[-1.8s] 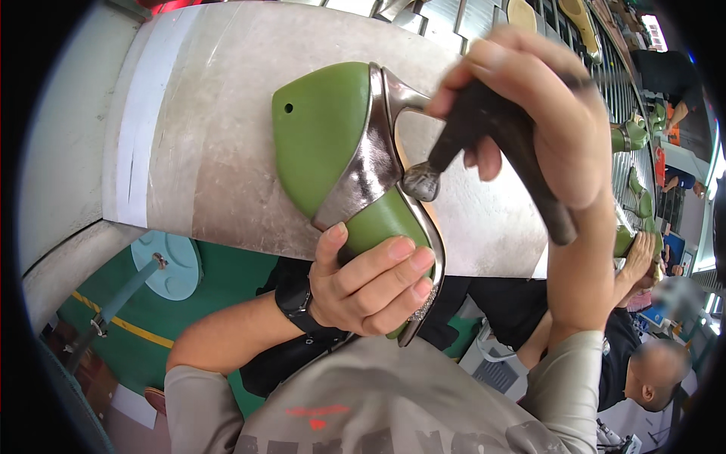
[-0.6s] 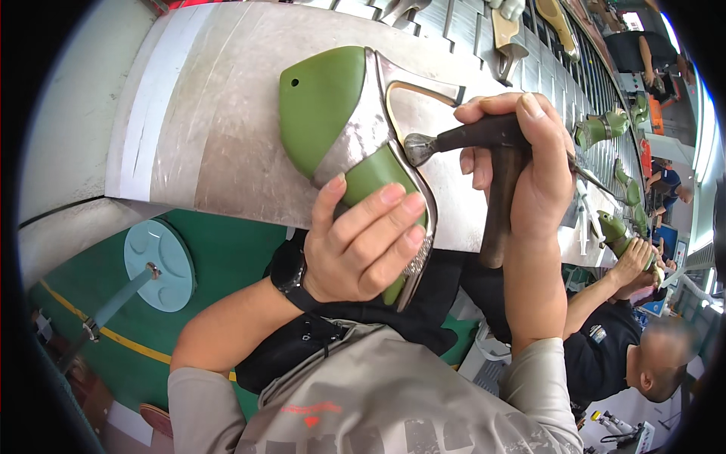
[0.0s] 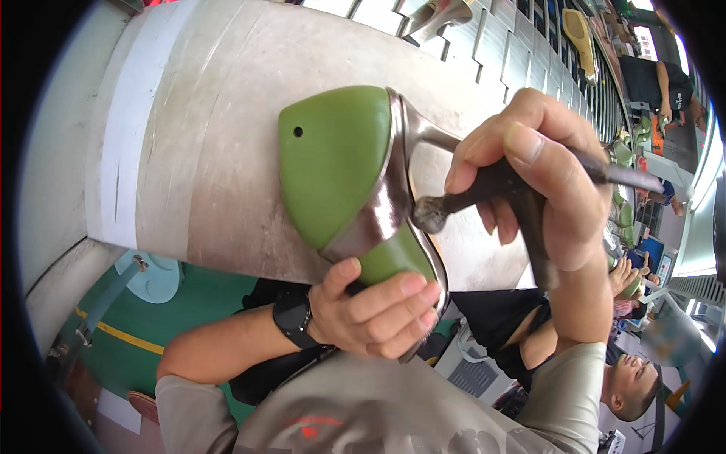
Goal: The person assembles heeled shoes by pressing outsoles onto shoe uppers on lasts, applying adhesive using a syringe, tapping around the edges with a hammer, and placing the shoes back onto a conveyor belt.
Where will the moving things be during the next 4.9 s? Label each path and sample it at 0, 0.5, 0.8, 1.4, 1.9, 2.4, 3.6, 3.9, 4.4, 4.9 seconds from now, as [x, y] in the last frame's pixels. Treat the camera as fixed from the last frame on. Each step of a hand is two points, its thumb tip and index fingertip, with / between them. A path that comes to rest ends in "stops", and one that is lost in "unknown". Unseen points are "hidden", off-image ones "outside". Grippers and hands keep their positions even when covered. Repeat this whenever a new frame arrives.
green high-heeled shoe on last: [363, 216] [387, 216] [396, 279] [388, 295] [383, 291] [382, 289] [373, 275] [363, 277] [335, 282] [277, 324]
cobbler's hammer: [510, 182] [502, 197] stops
glue syringe with green tip: hidden hidden [584, 251] [475, 357] [462, 357] [461, 351] [549, 312] [595, 272] [597, 244] [597, 244]
left hand: [416, 309]/[422, 314] [412, 287]/[424, 289] [383, 340]/[421, 340] [396, 351]/[419, 357] [398, 354]/[419, 361] [400, 353]/[420, 362] [373, 346]/[388, 362] [371, 340]/[377, 358] [138, 371]/[162, 289] [341, 368]/[238, 214]
right hand: [518, 117]/[493, 156] [511, 254]/[523, 231] [572, 268]/[574, 246] [454, 422]/[458, 372] [468, 413]/[450, 370] [470, 403]/[453, 374] [539, 365]/[534, 305] [611, 277]/[595, 249] [527, 301]/[467, 265] [302, 363]/[335, 288]

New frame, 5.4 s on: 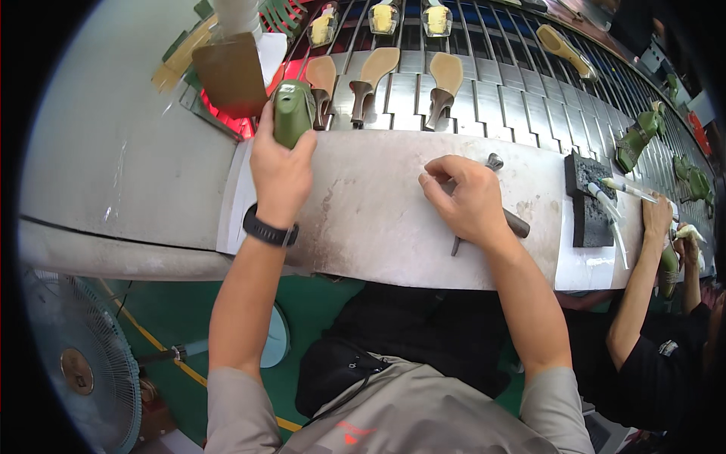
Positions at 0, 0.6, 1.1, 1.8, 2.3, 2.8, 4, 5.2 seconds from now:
green high-heeled shoe on last: [293, 113] [325, 58] [253, 113] stops
tan outsole with metallic heel: [444, 85] [444, 85] [444, 85] [482, 111] [484, 106] [491, 111] [436, 189] [455, 297]
metallic-strap shoe upper on green last: [437, 19] [437, 19] [437, 19] [437, 19] [424, 13] [369, 61] [329, 213] [250, 207]
left hand: [311, 125]/[282, 97] [315, 72]/[305, 66] [344, 92]/[318, 62] [386, 47]/[370, 36] [437, 31]/[408, 10] [341, 106]/[320, 55] [310, 257]/[271, 232] [192, 154]/[222, 116]
right hand: [427, 174]/[435, 169] [422, 186]/[431, 184] [422, 143]/[427, 131] [517, 126]/[500, 121] [482, 144]/[488, 128] [490, 119]/[484, 116] [444, 180]/[442, 223] [524, 354]/[498, 327]

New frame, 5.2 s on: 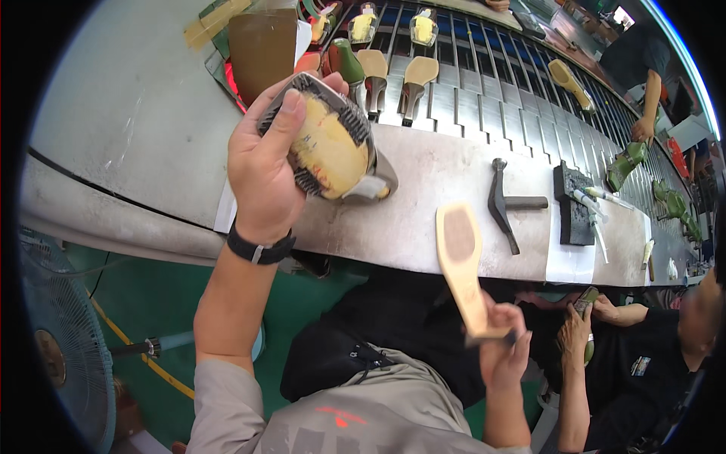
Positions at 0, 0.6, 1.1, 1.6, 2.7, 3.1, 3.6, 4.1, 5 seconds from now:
tan outsole with metallic heel: [465, 272] [454, 314] [449, 292] [452, 295] [508, 254] [516, 241] [438, 302] [368, 311] [387, 259]
metallic-strap shoe upper on green last: [331, 148] [456, 232] [433, 227] [441, 233] [459, 237] [467, 238] [407, 245] [394, 253] [404, 217]
left hand: [294, 85]/[318, 67] [476, 210]/[484, 157] [471, 335]/[492, 183] [481, 326]/[495, 198] [489, 127]/[525, 133] [513, 194]/[528, 131] [412, 264]/[448, 207] [354, 241]/[350, 208] [366, 245]/[373, 227]
right hand: [525, 324]/[501, 301] [454, 320]/[438, 310] [452, 304]/[428, 300] [450, 311]/[429, 310] [525, 235]/[491, 226] [532, 217]/[501, 205] [447, 317]/[449, 328] [378, 328]/[395, 326] [410, 253]/[426, 250]

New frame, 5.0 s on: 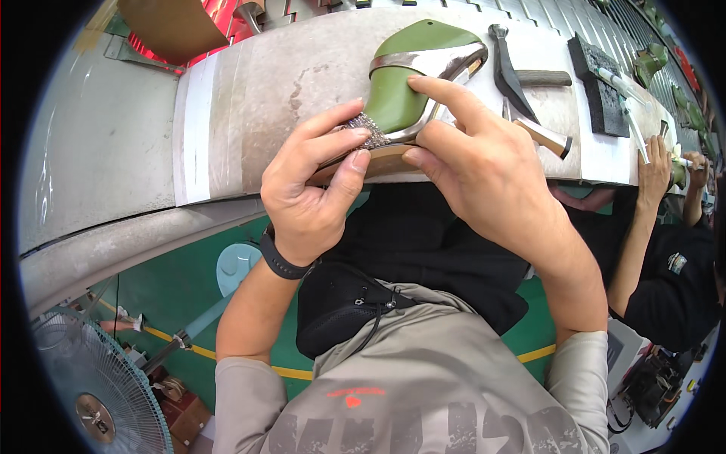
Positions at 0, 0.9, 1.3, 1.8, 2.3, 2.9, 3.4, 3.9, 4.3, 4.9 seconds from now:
tan outsole with metallic heel: [391, 162] [409, 147] [453, 135] [380, 106] [353, 166] [360, 166] [358, 165] [352, 144] [406, 119] [412, 117]
metallic-strap shoe upper on green last: [403, 96] [411, 88] [416, 82] [347, 106] [362, 106] [362, 107] [355, 105] [368, 94] [372, 127] [378, 107]
left hand: [359, 150]/[362, 124] [400, 147]/[385, 123] [418, 119]/[412, 72] [354, 11]/outside [299, 76]/[287, 67] [316, 77]/[295, 68] [327, 73]/[301, 64] [338, 53]/[315, 53] [419, 9]/[412, 11] outside/[432, 25]
right hand: [421, 149]/[442, 143] [446, 139]/[452, 122] [472, 128]/[476, 108] [533, 149]/[559, 66] [421, 187]/[440, 118] [451, 149]/[423, 118] [405, 140]/[408, 113] [402, 121]/[414, 101] [438, 126]/[451, 69] [433, 98]/[431, 51]

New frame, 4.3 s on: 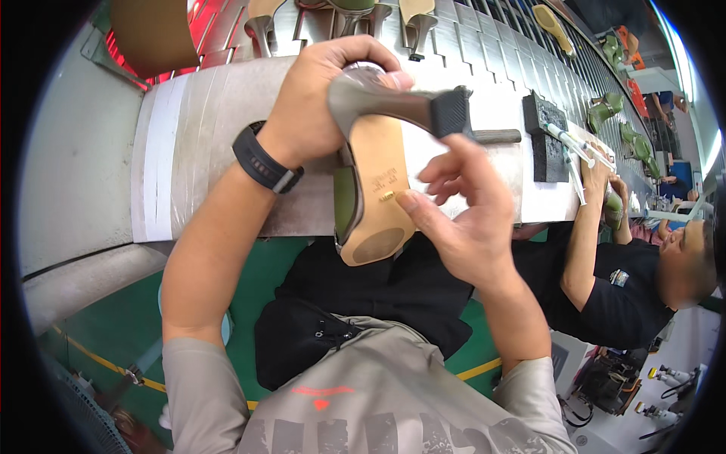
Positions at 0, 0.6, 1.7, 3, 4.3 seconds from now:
tan outsole with metallic heel: [380, 182] [394, 189] [403, 198] [420, 188] [428, 178]
metallic-strap shoe upper on green last: [347, 187] [365, 177] [372, 190] [379, 193] [388, 193]
left hand: [409, 78]/[399, 75] [370, 36]/[414, 91] [410, 66]/[413, 75] [435, 82]/[429, 88] [458, 89]/[438, 83]
right hand: [408, 190]/[424, 136] [412, 170]/[424, 134] [421, 113]/[437, 117] [414, 159]/[405, 137] [429, 178]/[421, 142]

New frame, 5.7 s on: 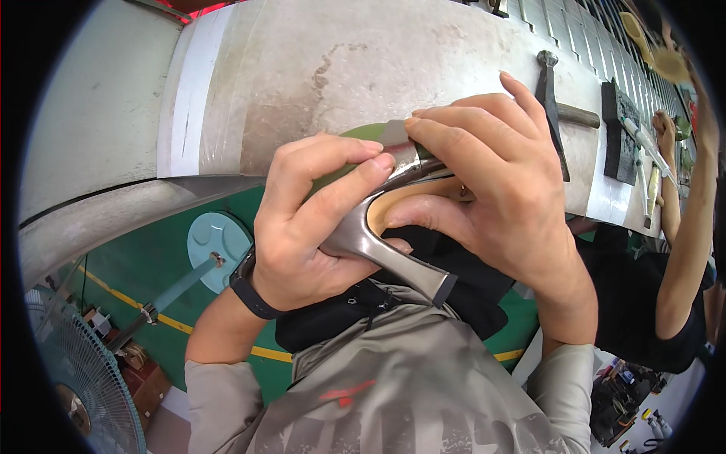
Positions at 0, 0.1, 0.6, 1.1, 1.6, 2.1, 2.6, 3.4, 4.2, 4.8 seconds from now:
cobbler's hammer: [554, 110] [554, 110] [554, 110] [554, 110] [554, 110] [528, 120] [522, 239] [494, 257] [540, 250] [570, 151]
tan outsole with metallic heel: [403, 199] [403, 200] [403, 240] [433, 150] [426, 181] [467, 124] [478, 120] [477, 124] [477, 122] [500, 106]
metallic-strap shoe upper on green last: [386, 148] [386, 148] [394, 145] [442, 105] [447, 106] [461, 84] [469, 85] [478, 86] [485, 84] [487, 79]
left hand: [409, 245]/[387, 153] [410, 247]/[390, 159] [417, 226]/[405, 176] [400, 182]/[436, 99] [413, 174]/[442, 106] [443, 145]/[449, 52] [438, 134]/[466, 41] [447, 165]/[485, 41] [452, 150]/[482, 44] [492, 112]/[499, 14]
right hand: [406, 217]/[420, 127] [404, 216]/[418, 127] [440, 211]/[440, 140] [450, 148]/[463, 76] [455, 140]/[463, 76] [565, 129]/[554, 91] [522, 169]/[550, 126] [469, 203]/[488, 157] [487, 184]/[510, 141] [584, 101]/[573, 80]

